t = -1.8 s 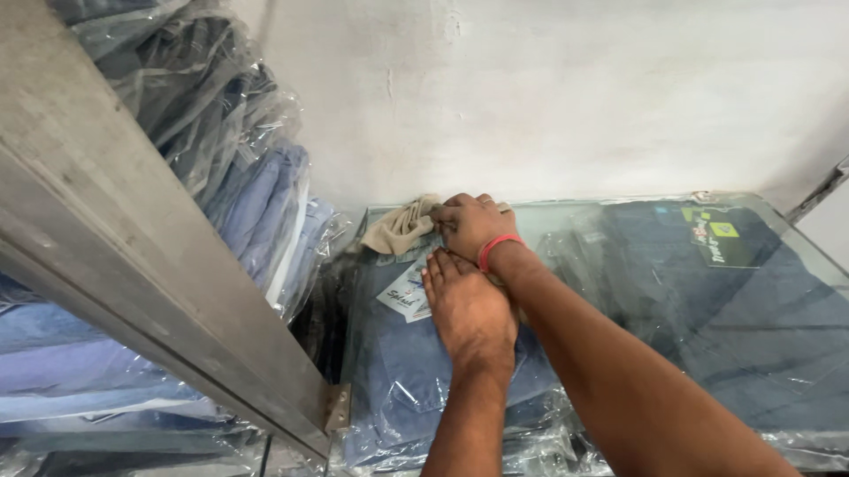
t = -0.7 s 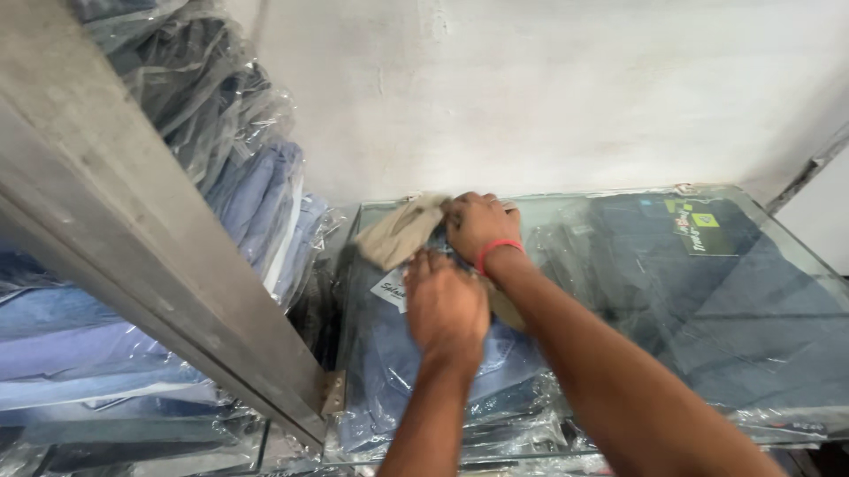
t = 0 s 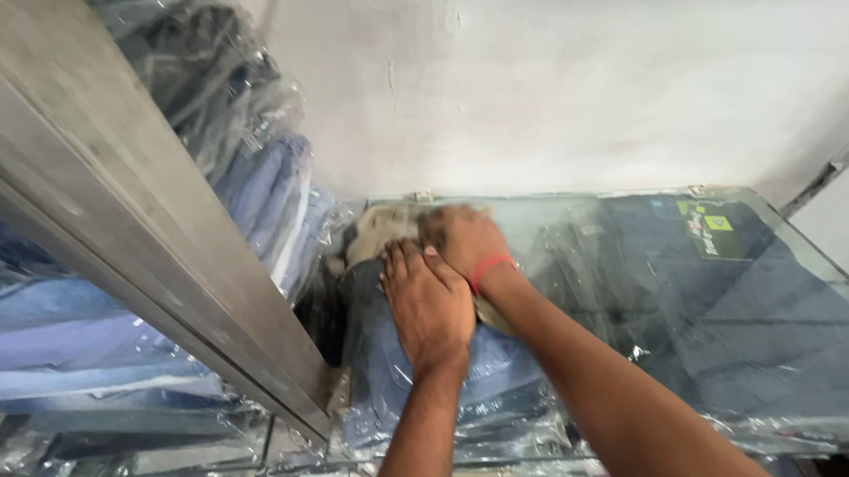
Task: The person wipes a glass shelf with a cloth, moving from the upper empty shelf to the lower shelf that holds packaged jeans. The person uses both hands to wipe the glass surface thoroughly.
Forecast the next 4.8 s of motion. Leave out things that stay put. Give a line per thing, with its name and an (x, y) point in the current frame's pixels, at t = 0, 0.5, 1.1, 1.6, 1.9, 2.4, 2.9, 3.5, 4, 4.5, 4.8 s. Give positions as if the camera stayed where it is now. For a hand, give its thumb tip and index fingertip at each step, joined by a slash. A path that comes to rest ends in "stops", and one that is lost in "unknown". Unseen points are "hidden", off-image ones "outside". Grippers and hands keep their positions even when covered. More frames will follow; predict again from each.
beige cleaning cloth: (402, 225) (378, 241) (369, 265) (419, 281) (406, 264) (404, 292) (423, 292) (439, 261) (479, 230) (506, 225) (657, 204)
left hand: (429, 250)/(404, 239) (417, 252)/(398, 237) (409, 261)/(394, 247) (389, 275)/(377, 256) (378, 278)/(370, 258) (363, 281)/(354, 259) (389, 273)/(384, 255) (439, 277)/(428, 257) (513, 281)/(485, 254) (525, 283)/(480, 251) (528, 283)/(476, 251)
right hand: (424, 243)/(422, 230) (417, 244)/(418, 241) (419, 283)/(410, 268) (411, 304)/(404, 284) (393, 297)/(391, 281) (410, 326)/(396, 287) (439, 308)/(424, 288) (472, 300)/(456, 282) (513, 259)/(503, 241) (544, 249)/(530, 234) (662, 215)/(662, 203)

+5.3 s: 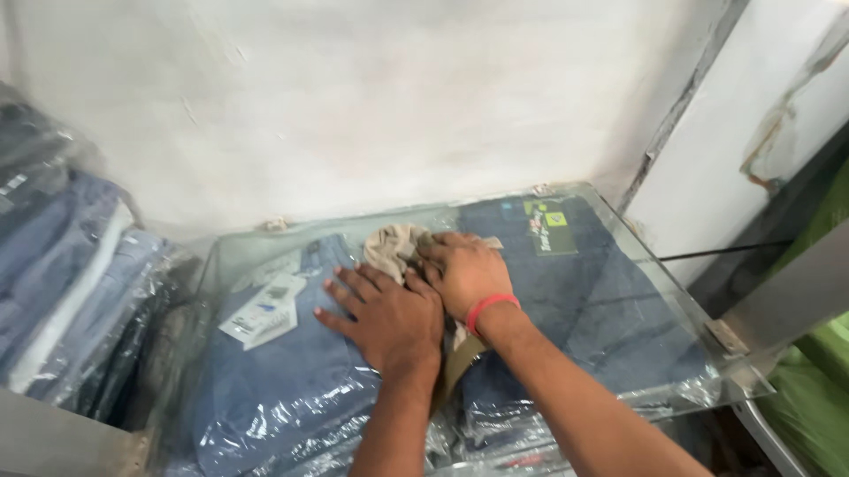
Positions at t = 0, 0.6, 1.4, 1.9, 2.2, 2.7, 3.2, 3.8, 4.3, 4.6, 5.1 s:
beige cleaning cloth: (406, 249) (437, 237) (472, 223) (533, 245) (527, 244) (519, 258) (495, 240) (555, 223) (554, 234) (392, 259) (423, 235)
left hand: (404, 271)/(352, 261) (448, 269)/(425, 247) (484, 264)/(462, 239) (508, 266)/(461, 236) (510, 269)/(462, 234) (495, 264)/(464, 238) (483, 268)/(464, 250) (458, 286)/(440, 265) (442, 271)/(436, 257) (436, 267)/(423, 247) (411, 275)/(392, 255)
right hand: (426, 262)/(425, 249) (459, 258)/(454, 248) (495, 238)/(490, 223) (569, 261)/(560, 245) (565, 266)/(562, 260) (551, 288)/(540, 275) (527, 253)/(522, 245) (562, 246)/(560, 236) (559, 253)/(557, 243) (433, 280)/(434, 265) (425, 279)/(428, 266)

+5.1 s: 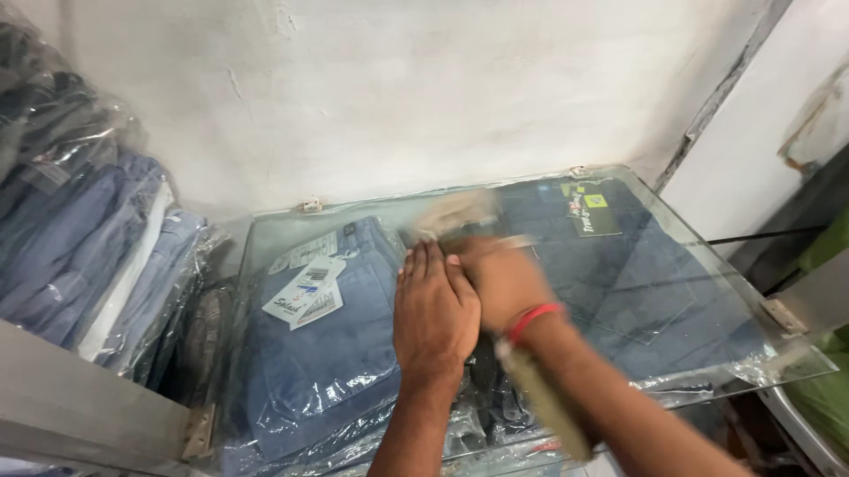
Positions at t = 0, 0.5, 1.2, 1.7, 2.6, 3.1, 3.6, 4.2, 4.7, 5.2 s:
beige cleaning cloth: (458, 219) (498, 193) (336, 239) (274, 287) (298, 268) (323, 279) (360, 257) (446, 238) (421, 241) (428, 235)
left hand: (450, 258)/(427, 239) (435, 256)/(417, 243) (374, 278)/(358, 262) (331, 270)/(315, 254) (311, 296)/(298, 290) (301, 289)/(293, 279) (316, 291)/(307, 280) (411, 283)/(381, 252) (421, 286)/(371, 262) (439, 261)/(393, 245)
right hand: (461, 263)/(462, 250) (477, 222)/(481, 214) (381, 258)/(375, 241) (328, 263)/(328, 261) (330, 293)/(329, 286) (371, 290)/(351, 285) (417, 289)/(416, 279) (480, 255)/(478, 246) (463, 262)/(453, 239) (454, 260)/(446, 245)

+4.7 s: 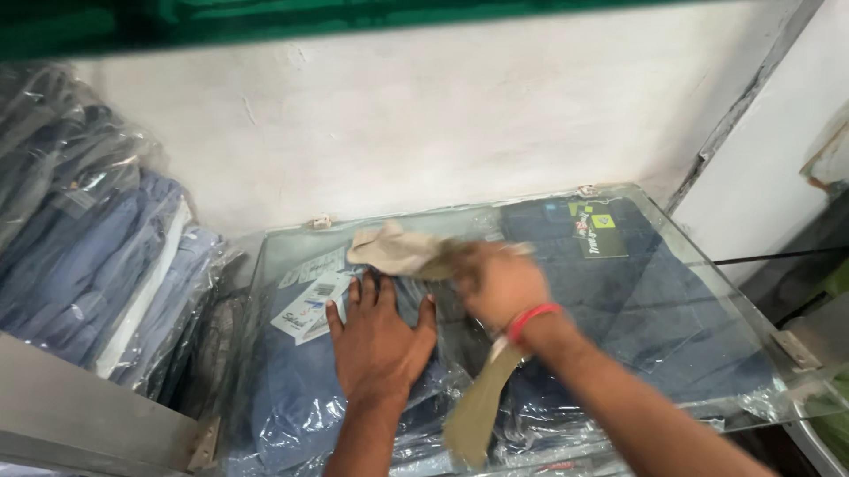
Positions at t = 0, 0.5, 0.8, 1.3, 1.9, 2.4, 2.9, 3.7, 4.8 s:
beige cleaning cloth: (427, 257) (434, 251) (545, 211) (563, 217) (609, 202) (597, 207) (583, 214) (478, 231) (467, 208)
left hand: (426, 302)/(378, 276) (443, 278)/(400, 260) (451, 291)/(411, 264) (473, 280)/(444, 257) (484, 284)/(462, 255) (473, 272)/(450, 254) (445, 252)/(421, 247) (453, 256)/(428, 244) (373, 275)/(348, 265)
right hand: (468, 279)/(460, 255) (460, 277)/(453, 261) (555, 232)/(559, 230) (580, 224)/(584, 224) (611, 227)/(620, 232) (579, 222)/(596, 215) (597, 223)/(596, 219) (496, 246)/(491, 223) (459, 220)/(469, 216)

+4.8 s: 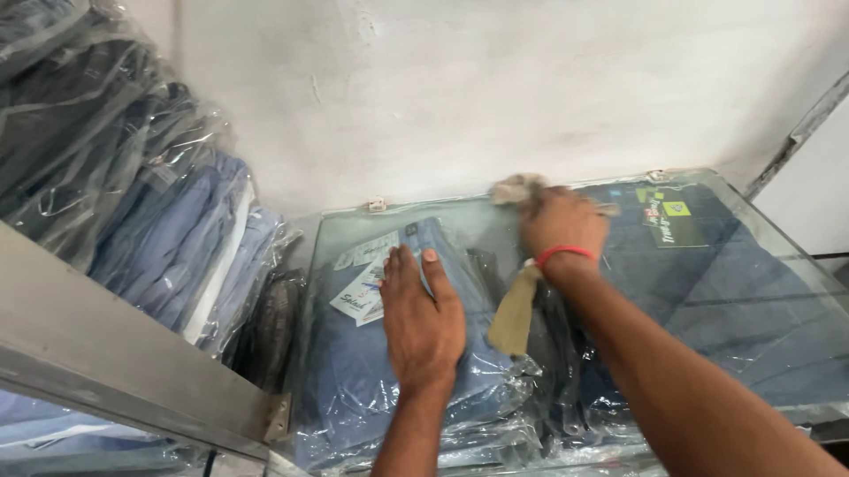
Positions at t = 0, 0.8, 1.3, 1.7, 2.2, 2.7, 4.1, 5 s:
beige cleaning cloth: (523, 193) (437, 305) (376, 260) (405, 333) (394, 284) (422, 270) (463, 251) (573, 195)
left hand: (429, 259)/(400, 250) (394, 280)/(369, 266) (389, 278)/(371, 261) (357, 272)/(355, 260) (361, 272)/(355, 254) (367, 274)/(368, 263) (471, 288)/(445, 257) (516, 273)/(483, 245)
right hand: (514, 206)/(523, 202) (407, 306)/(397, 289) (385, 285)/(378, 267) (392, 331)/(381, 301) (383, 305)/(381, 284) (443, 290)/(439, 263) (480, 283)/(481, 265) (579, 214)/(586, 205)

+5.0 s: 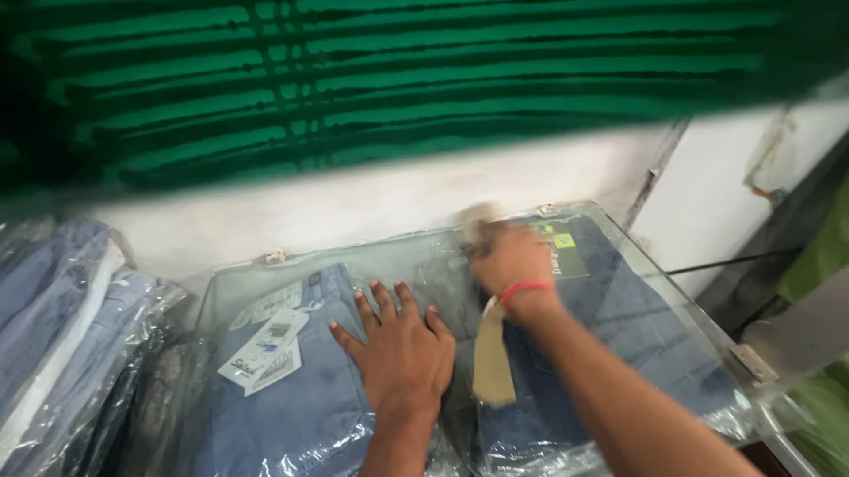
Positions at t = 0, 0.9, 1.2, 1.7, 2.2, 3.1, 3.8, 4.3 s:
beige cleaning cloth: (480, 228) (438, 260) (455, 245) (432, 267) (455, 252) (472, 301) (589, 239) (477, 266)
left hand: (427, 312)/(396, 285) (444, 307)/(395, 281) (441, 305)/(396, 281) (436, 303)/(399, 278) (430, 305)/(398, 280) (450, 311)/(404, 277) (438, 306)/(403, 278) (447, 317)/(405, 288)
right hand: (486, 247)/(494, 237) (453, 276)/(449, 257) (474, 269)/(470, 244) (463, 280)/(458, 263) (475, 265)/(471, 242) (505, 325)/(501, 300) (578, 261)/(580, 247) (484, 293)/(487, 276)

